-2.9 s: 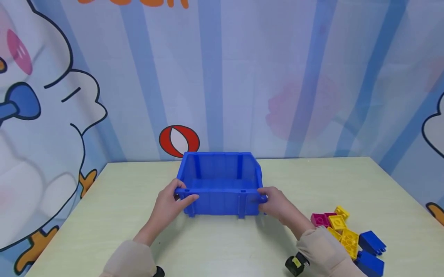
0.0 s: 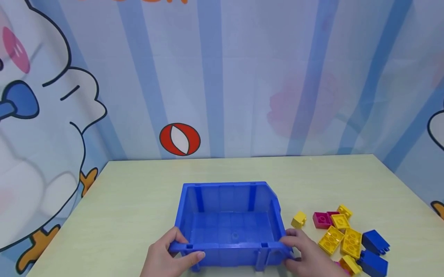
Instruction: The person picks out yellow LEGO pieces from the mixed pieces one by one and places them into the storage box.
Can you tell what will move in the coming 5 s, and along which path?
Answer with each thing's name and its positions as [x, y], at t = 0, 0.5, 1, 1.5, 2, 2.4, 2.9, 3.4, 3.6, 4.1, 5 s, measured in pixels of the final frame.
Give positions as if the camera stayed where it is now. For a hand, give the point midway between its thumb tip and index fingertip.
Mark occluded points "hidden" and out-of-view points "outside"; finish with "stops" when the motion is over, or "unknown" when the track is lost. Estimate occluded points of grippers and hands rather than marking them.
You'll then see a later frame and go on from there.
blue plastic storage box: [230, 225] [232, 234] stops
left hand: [197, 239] [197, 250] [198, 245] [192, 209] [195, 194] [197, 197] stops
right hand: [272, 246] [274, 253] [274, 254] [277, 252] [273, 252] [275, 253] [274, 252] [275, 250] [281, 248] [294, 225] [288, 218]

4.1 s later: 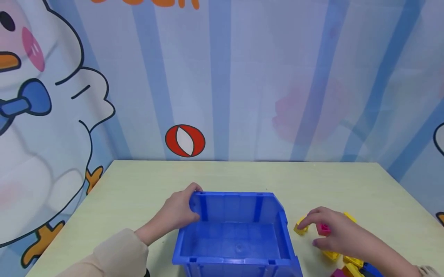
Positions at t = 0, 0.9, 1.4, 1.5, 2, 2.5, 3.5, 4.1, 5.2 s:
small yellow LEGO brick: [301, 226] [301, 226] [299, 225] [299, 225] [300, 226] [304, 216] [273, 214] [262, 215] [244, 231]
right hand: [297, 230] [291, 222] [289, 222] [289, 222] [291, 224] [292, 216] [265, 215] [257, 215] [239, 229]

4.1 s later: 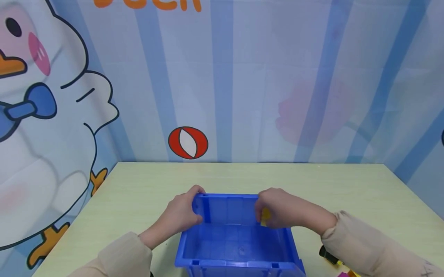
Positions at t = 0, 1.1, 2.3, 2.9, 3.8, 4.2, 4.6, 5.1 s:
small yellow LEGO brick: [266, 217] [247, 233] [248, 239] stops
right hand: [260, 217] [243, 231] [242, 236] [244, 230] [256, 224] [272, 215] [290, 208] [315, 209]

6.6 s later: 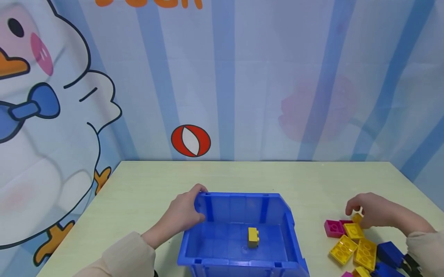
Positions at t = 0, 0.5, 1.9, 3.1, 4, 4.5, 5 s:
small notched yellow LEGO piece: [357, 219] [357, 218] [349, 202] [328, 192] [310, 200] [301, 207] [286, 217]
right hand: [343, 216] [343, 218] [335, 203] [316, 195] [300, 202] [292, 210] [279, 217]

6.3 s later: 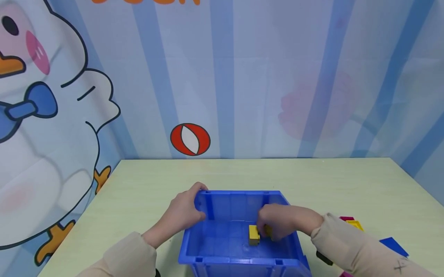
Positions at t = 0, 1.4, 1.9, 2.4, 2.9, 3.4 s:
right hand: [265, 229] [265, 226] [270, 224] [273, 219] [291, 223] [308, 230]

